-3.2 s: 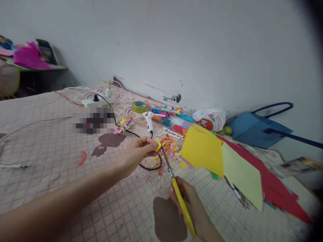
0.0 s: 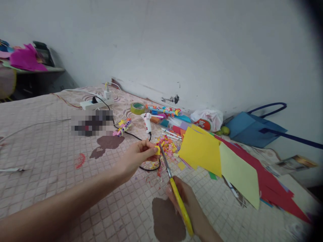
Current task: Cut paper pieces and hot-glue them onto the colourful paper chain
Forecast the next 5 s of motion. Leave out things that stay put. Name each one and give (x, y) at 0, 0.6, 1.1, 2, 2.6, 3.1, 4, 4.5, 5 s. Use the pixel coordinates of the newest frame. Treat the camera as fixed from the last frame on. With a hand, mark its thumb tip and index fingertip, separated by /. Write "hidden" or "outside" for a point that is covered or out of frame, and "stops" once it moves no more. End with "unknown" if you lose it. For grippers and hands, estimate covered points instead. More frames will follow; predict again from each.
yellow and red handled scissors: (174, 186) (190, 174) (189, 175) (182, 179) (175, 187) stops
small yellow paper piece: (157, 151) (173, 182) (171, 186) (164, 159) (159, 149) (159, 150) (159, 150) stops
left hand: (160, 149)/(156, 152) (170, 184)/(178, 188) (174, 180)/(169, 183) (166, 158)/(161, 162) (162, 149)/(157, 154) (162, 150)/(157, 154) (161, 150)/(158, 154) (160, 149)/(158, 152) (159, 147)/(156, 150)
right hand: (163, 187)/(171, 194) (177, 177)/(177, 182) (173, 178)/(179, 180) (173, 179)/(175, 190) (164, 186)/(171, 195) (164, 188)/(171, 195) (167, 187)/(174, 196) stops

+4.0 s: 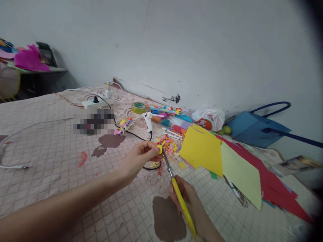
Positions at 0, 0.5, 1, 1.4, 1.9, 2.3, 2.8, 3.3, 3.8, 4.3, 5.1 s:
yellow and red handled scissors: (176, 186) (176, 186) (175, 186) (175, 185) (178, 182) (180, 178) (186, 174) (187, 174) (177, 184) stops
small yellow paper piece: (159, 149) (159, 148) (159, 146) (158, 146) (160, 150) (163, 157) (169, 182) (170, 179) (162, 150) stops
left hand: (162, 149)/(158, 153) (161, 148)/(159, 151) (159, 146)/(157, 149) (159, 145)/(157, 148) (161, 149)/(158, 152) (164, 155)/(163, 156) (172, 180)/(171, 172) (174, 177)/(167, 180) (163, 149)/(158, 152) stops
right hand: (167, 186)/(174, 195) (167, 184)/(174, 195) (167, 186)/(173, 195) (166, 186)/(172, 195) (172, 182)/(173, 191) (173, 179)/(173, 189) (171, 181)/(176, 181) (173, 178)/(177, 179) (166, 185)/(172, 191) (168, 186)/(175, 195) (167, 186)/(174, 194)

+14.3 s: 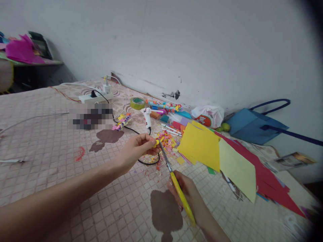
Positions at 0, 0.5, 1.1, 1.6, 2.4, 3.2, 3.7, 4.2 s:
yellow and red handled scissors: (175, 179) (175, 177) (176, 174) (181, 172) (183, 170) (185, 170) (186, 169) (177, 175)
small yellow paper piece: (157, 143) (157, 143) (159, 150) (166, 165) (166, 170) (166, 168) (168, 172) (163, 154)
left hand: (158, 142)/(155, 145) (159, 142)/(155, 146) (162, 148)/(158, 152) (168, 164)/(165, 164) (171, 174)/(166, 175) (170, 168)/(164, 171) (172, 177)/(166, 175) (164, 152)/(160, 156)
right hand: (163, 183)/(172, 189) (169, 179)/(169, 190) (169, 175)/(169, 185) (166, 176)/(172, 176) (168, 174)/(174, 174) (169, 174)/(174, 174) (171, 173)/(175, 173) (167, 176)/(171, 183)

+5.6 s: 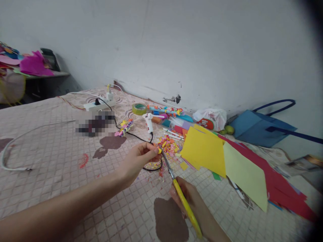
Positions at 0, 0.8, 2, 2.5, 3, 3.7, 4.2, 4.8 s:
yellow and red handled scissors: (177, 186) (177, 186) (179, 187) (178, 184) (179, 183) (179, 186) (184, 177) (192, 163)
small yellow paper piece: (159, 151) (159, 150) (160, 150) (159, 150) (163, 157) (159, 151) (159, 155) (166, 169)
left hand: (161, 150)/(157, 154) (161, 150)/(157, 153) (161, 149)/(156, 152) (161, 150)/(156, 152) (165, 157)/(161, 159) (163, 152)/(157, 154) (162, 153)/(158, 155) (167, 170)/(164, 164)
right hand: (168, 188)/(176, 198) (168, 187)/(175, 195) (167, 188)/(175, 196) (169, 185)/(174, 196) (172, 182)/(172, 192) (169, 187)/(176, 196) (176, 178)/(182, 184) (196, 168)/(201, 165)

